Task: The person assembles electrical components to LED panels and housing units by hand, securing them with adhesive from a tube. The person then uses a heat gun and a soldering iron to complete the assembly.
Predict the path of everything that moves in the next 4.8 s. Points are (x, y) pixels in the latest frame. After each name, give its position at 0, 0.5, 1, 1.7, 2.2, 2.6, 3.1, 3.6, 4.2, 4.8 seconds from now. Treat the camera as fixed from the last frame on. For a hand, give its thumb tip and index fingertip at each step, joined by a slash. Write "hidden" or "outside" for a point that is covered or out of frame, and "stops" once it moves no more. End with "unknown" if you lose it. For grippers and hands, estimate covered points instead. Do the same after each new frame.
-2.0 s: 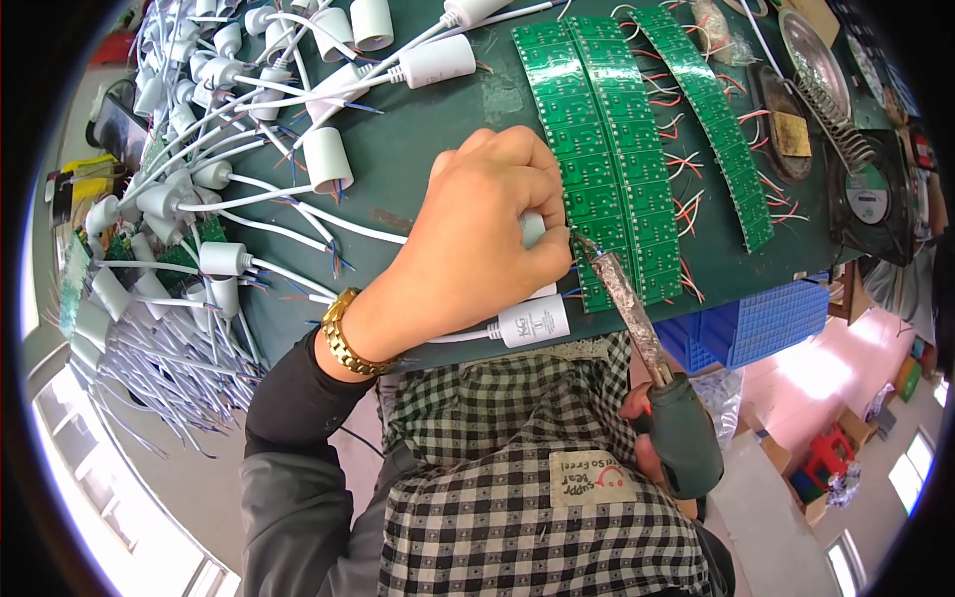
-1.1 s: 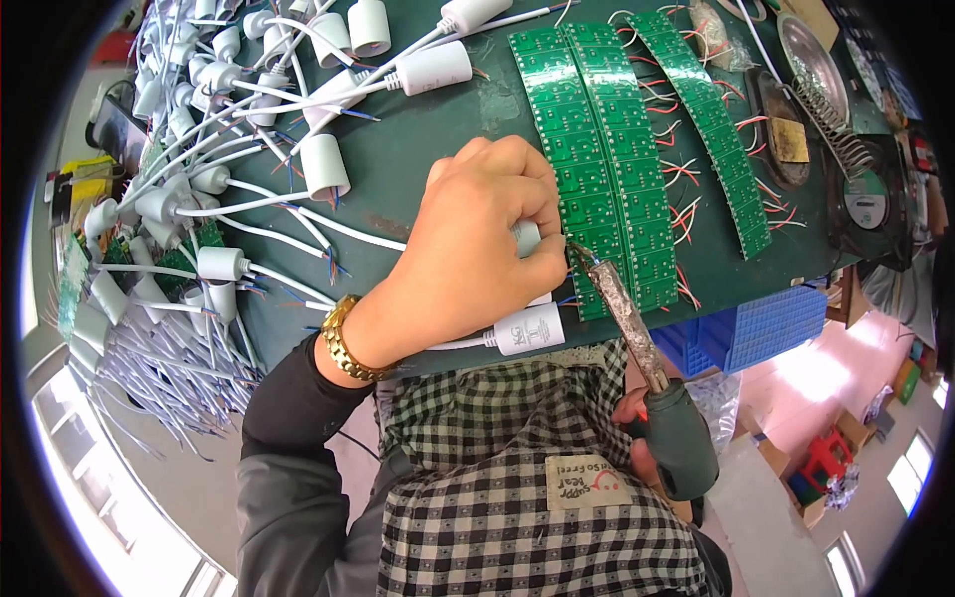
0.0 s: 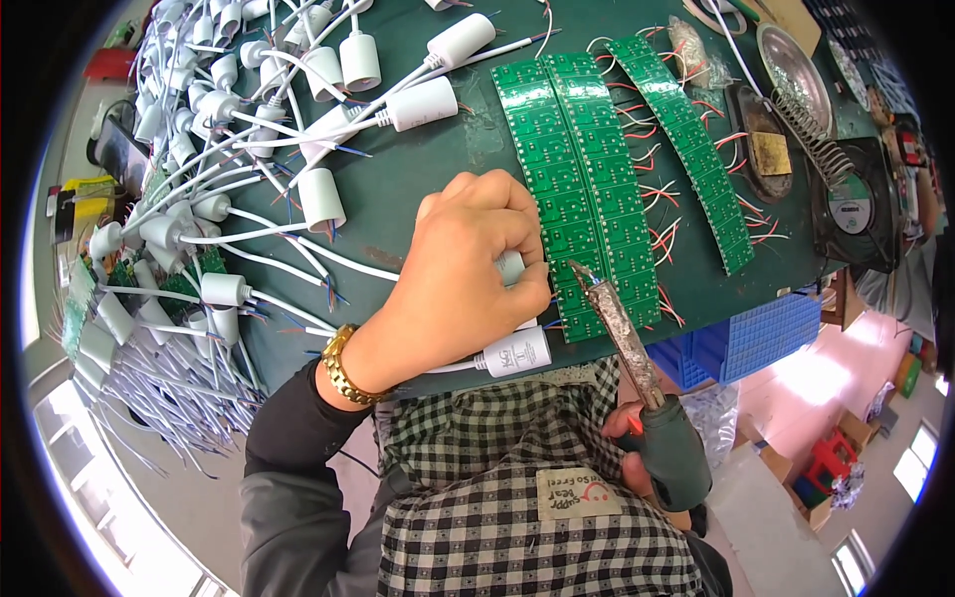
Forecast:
soldering gun: (658, 410) (661, 414) (660, 428) (642, 402) (656, 414) (670, 417) (672, 415) (709, 379) (738, 329) (744, 331)
white lamp socket with cord: (421, 103) (421, 103) (421, 103) (421, 103) (421, 103) (421, 103) (421, 103) (421, 103) (426, 148) (433, 197)
white lamp socket with cord: (461, 39) (461, 39) (461, 39) (461, 39) (461, 39) (461, 39) (461, 39) (461, 39) (471, 44) (394, 171)
right hand: (608, 457)/(618, 424) (615, 439)/(620, 427) (615, 461)/(619, 428) (613, 451)/(611, 424) (612, 461)/(619, 424) (622, 467)/(634, 419) (623, 459)/(626, 425) (655, 436)/(655, 388) (701, 394)/(699, 332) (706, 398)/(703, 338)

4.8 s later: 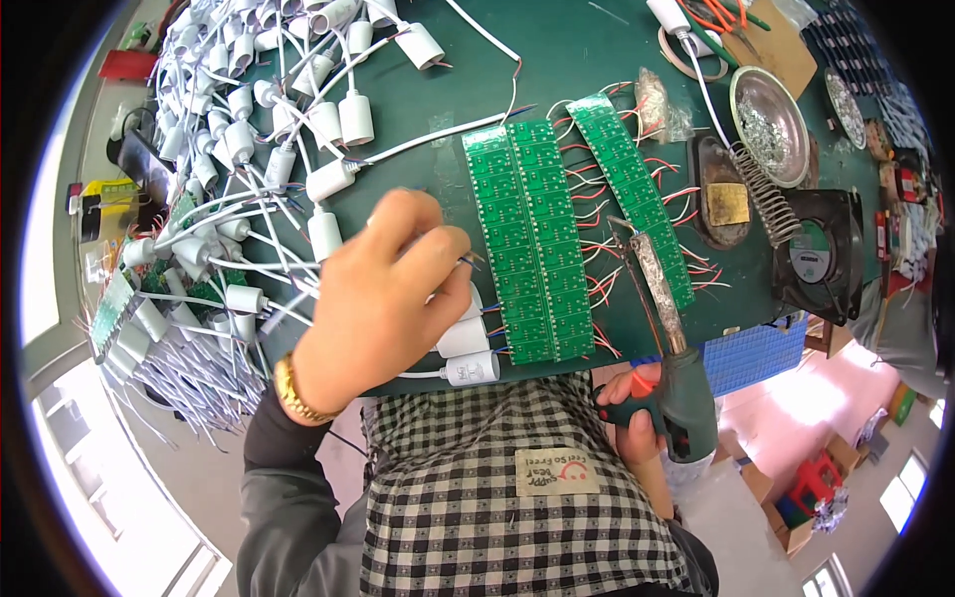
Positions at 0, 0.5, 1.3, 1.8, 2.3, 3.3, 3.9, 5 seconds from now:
soldering gun: (680, 366) (644, 375) (636, 319) (628, 367) (604, 389) (647, 394) (641, 390) (600, 386)
white lamp socket with cord: (469, 301) (473, 318) (482, 354) (472, 354) stops
white lamp socket with cord: (410, 246) (442, 293) (441, 339) (445, 297) (450, 299) hidden (446, 298) (445, 297)
white lamp socket with cord: (382, 219) (368, 262) stops
left hand: (452, 272)/(455, 253) (466, 288)/(467, 279) (434, 352)/(432, 356) (466, 293)/(458, 287) (471, 296)/(463, 290) unknown
right hand: (636, 420)/(643, 367) (606, 432)/(611, 384) (598, 397)/(589, 331) (597, 437)/(589, 382) (580, 439)/(585, 410) (611, 440)/(614, 403) (602, 441)/(609, 397) (574, 437)/(578, 404)

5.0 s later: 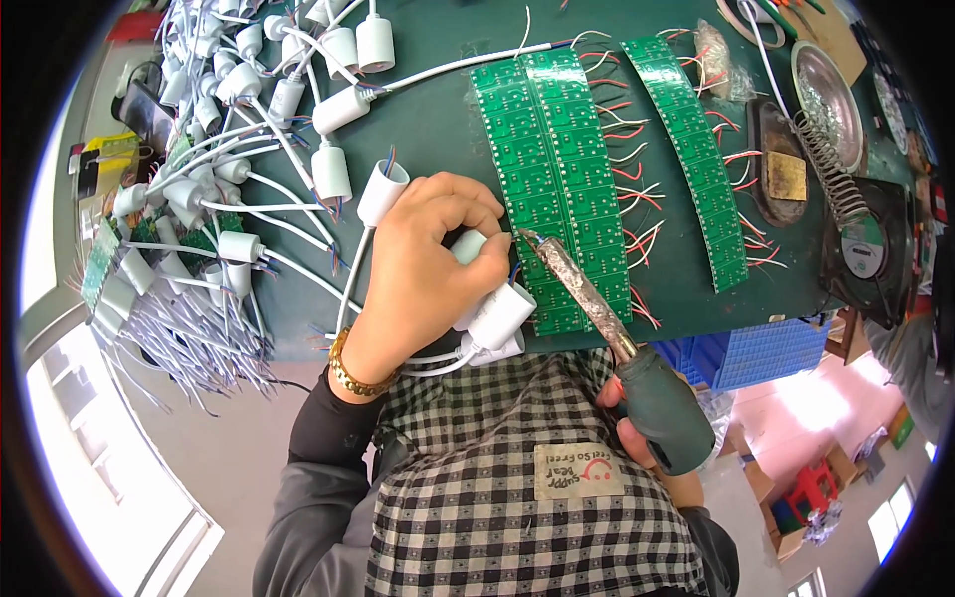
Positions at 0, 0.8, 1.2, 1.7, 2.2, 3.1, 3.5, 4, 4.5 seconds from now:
soldering gun: (634, 366) (672, 372) (679, 364) (683, 346) (692, 344) (691, 352) (690, 351) (679, 349) (640, 355)
white lamp socket with cord: (469, 248) (476, 242) (478, 243) (474, 243) (475, 252) (477, 271) stops
white lamp socket with cord: (382, 191) (382, 191) (382, 191) (382, 191) (382, 191) (368, 172) (389, 184) (458, 216) (465, 213)
left hand: (494, 242)/(483, 239) (499, 239)/(488, 236) (502, 241)/(491, 238) (499, 241)/(489, 237) (500, 234)/(493, 223) (384, 174)/(375, 153) (396, 172)/(392, 161) (481, 222)/(478, 217) (483, 221)/(478, 210)
right hand: (601, 421)/(608, 384) (613, 415)/(631, 374) (628, 424)/(644, 364) (640, 416)/(638, 349) (652, 411)/(652, 347) (646, 409)/(648, 367) (644, 406)/(651, 364) (628, 404)/(634, 369) (601, 405)/(614, 369)

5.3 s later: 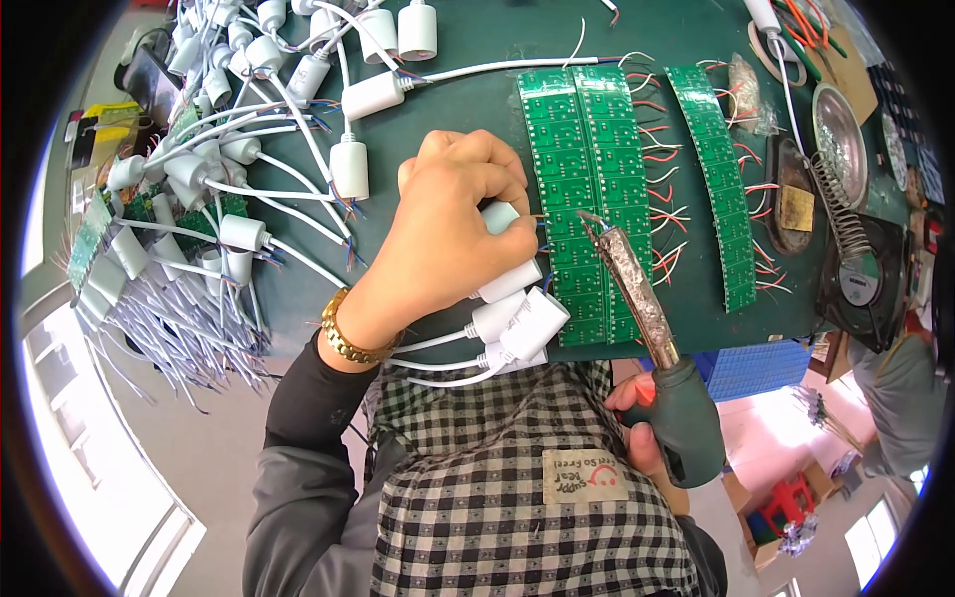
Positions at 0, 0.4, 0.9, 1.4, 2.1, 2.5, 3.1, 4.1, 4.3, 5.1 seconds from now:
soldering gun: (673, 373) (661, 363) (658, 362) (656, 364) (668, 379) (681, 381) (682, 382) (665, 377) (647, 358) (626, 348)
white lamp socket with cord: (500, 218) (499, 216) (502, 215) (505, 220) (506, 221) (502, 222) (499, 245) stops
white lamp socket with cord: (372, 94) (372, 94) (372, 94) (372, 94) (372, 94) (372, 94) (367, 72) (484, 185) (493, 187) (503, 187)
left hand: (515, 225)/(509, 214) (516, 222)/(512, 214) (521, 220)/(518, 215) (523, 222)/(525, 218) (521, 221)/(521, 215) (523, 220)/(517, 217) (350, 97)/(339, 55) (508, 189)/(510, 181) (509, 192)/(505, 191) (516, 195)/(511, 191)
right hand: (624, 428)/(630, 389) (608, 427)/(623, 387) (608, 427)/(625, 381) (607, 424)/(627, 387) (620, 432)/(634, 373) (619, 424)/(631, 386) (638, 434)/(648, 383) (615, 419)/(615, 397) (611, 413)/(609, 372) (588, 396)/(600, 377)

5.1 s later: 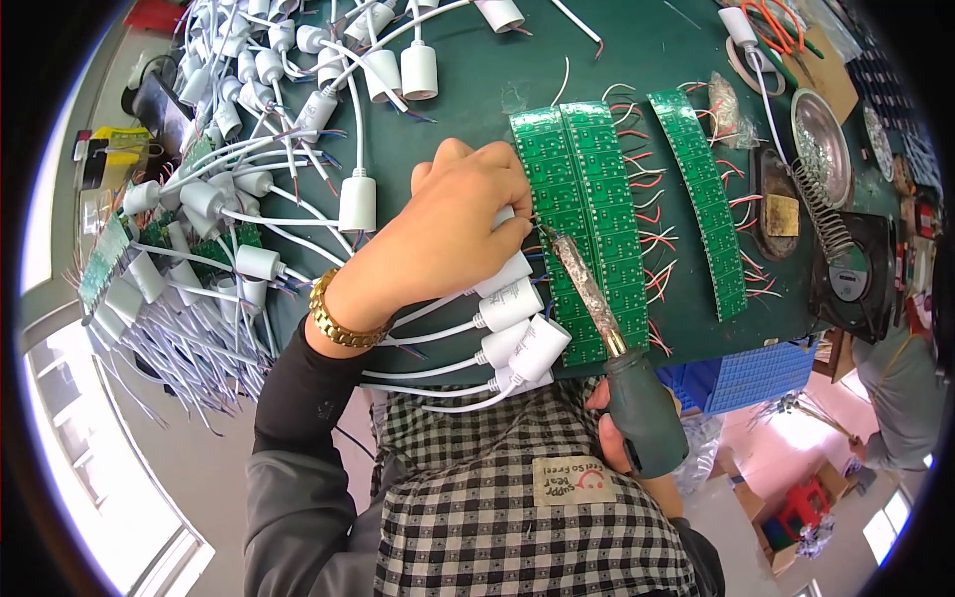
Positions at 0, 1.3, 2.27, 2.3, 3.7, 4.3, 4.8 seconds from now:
soldering gun: (625, 364) (687, 367) (672, 371) (670, 372) (660, 366) (688, 374) (684, 376)
white lamp socket with cord: (501, 218) (514, 217) (489, 216) (488, 217) (506, 221) (507, 220) (483, 226)
left hand: (514, 225)/(509, 222) (521, 220)/(517, 219) (510, 224)/(509, 212) (509, 223)/(507, 214) (520, 227)/(516, 220) (522, 219)/(521, 217) (315, 228)/(360, 201)
right hand: (592, 412)/(602, 393) (634, 419)/(648, 370) (619, 426)/(635, 375) (614, 432)/(636, 373) (614, 418)/(627, 375) (630, 430)/(652, 370) (639, 430)/(642, 386)

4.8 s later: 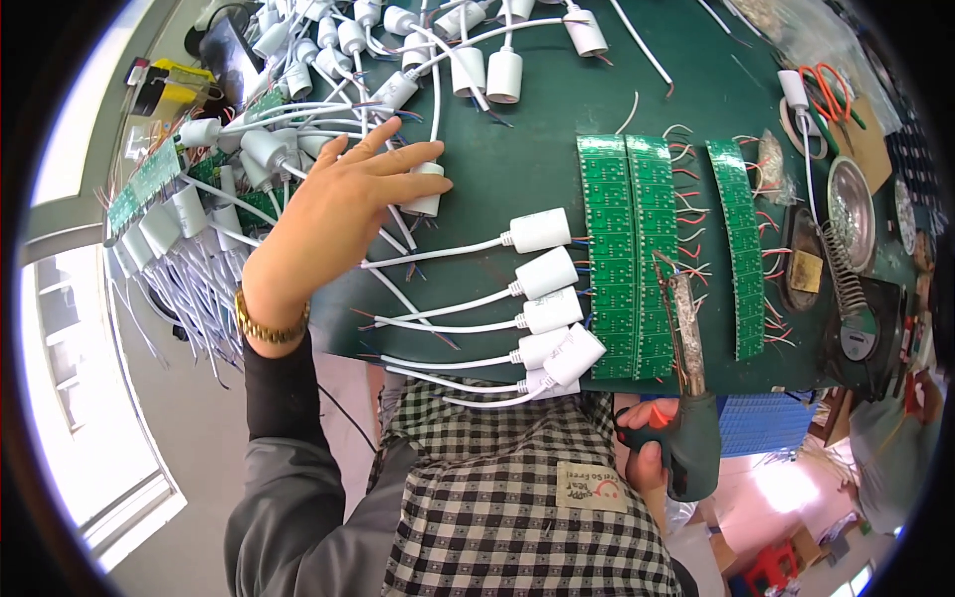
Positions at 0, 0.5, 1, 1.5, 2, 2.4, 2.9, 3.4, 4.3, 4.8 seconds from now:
soldering gun: (695, 404) (698, 396) (685, 385) (688, 385) (675, 379) (664, 378) (651, 387) (648, 398) (673, 391) (656, 386)
white lamp socket with cord: (424, 190) (544, 172) (530, 149) (532, 216) (545, 208) (549, 214) (555, 216) stops
left hand: (374, 203)/(425, 186) (553, 172)/(555, 169) (536, 184)/(553, 166) (551, 221)/(554, 210) (566, 221)/(561, 214) (565, 223)/(560, 216) (565, 220)/(565, 217) (567, 222)/(571, 218) unknown
right hand: (647, 449)/(654, 409) (650, 445)/(655, 401) (633, 430)/(645, 391) (636, 437)/(652, 390) (621, 434)/(639, 383) (611, 437)/(628, 386) (599, 428)/(607, 399) (593, 436)/(614, 407) (615, 438)/(633, 398) (614, 439)/(625, 398)

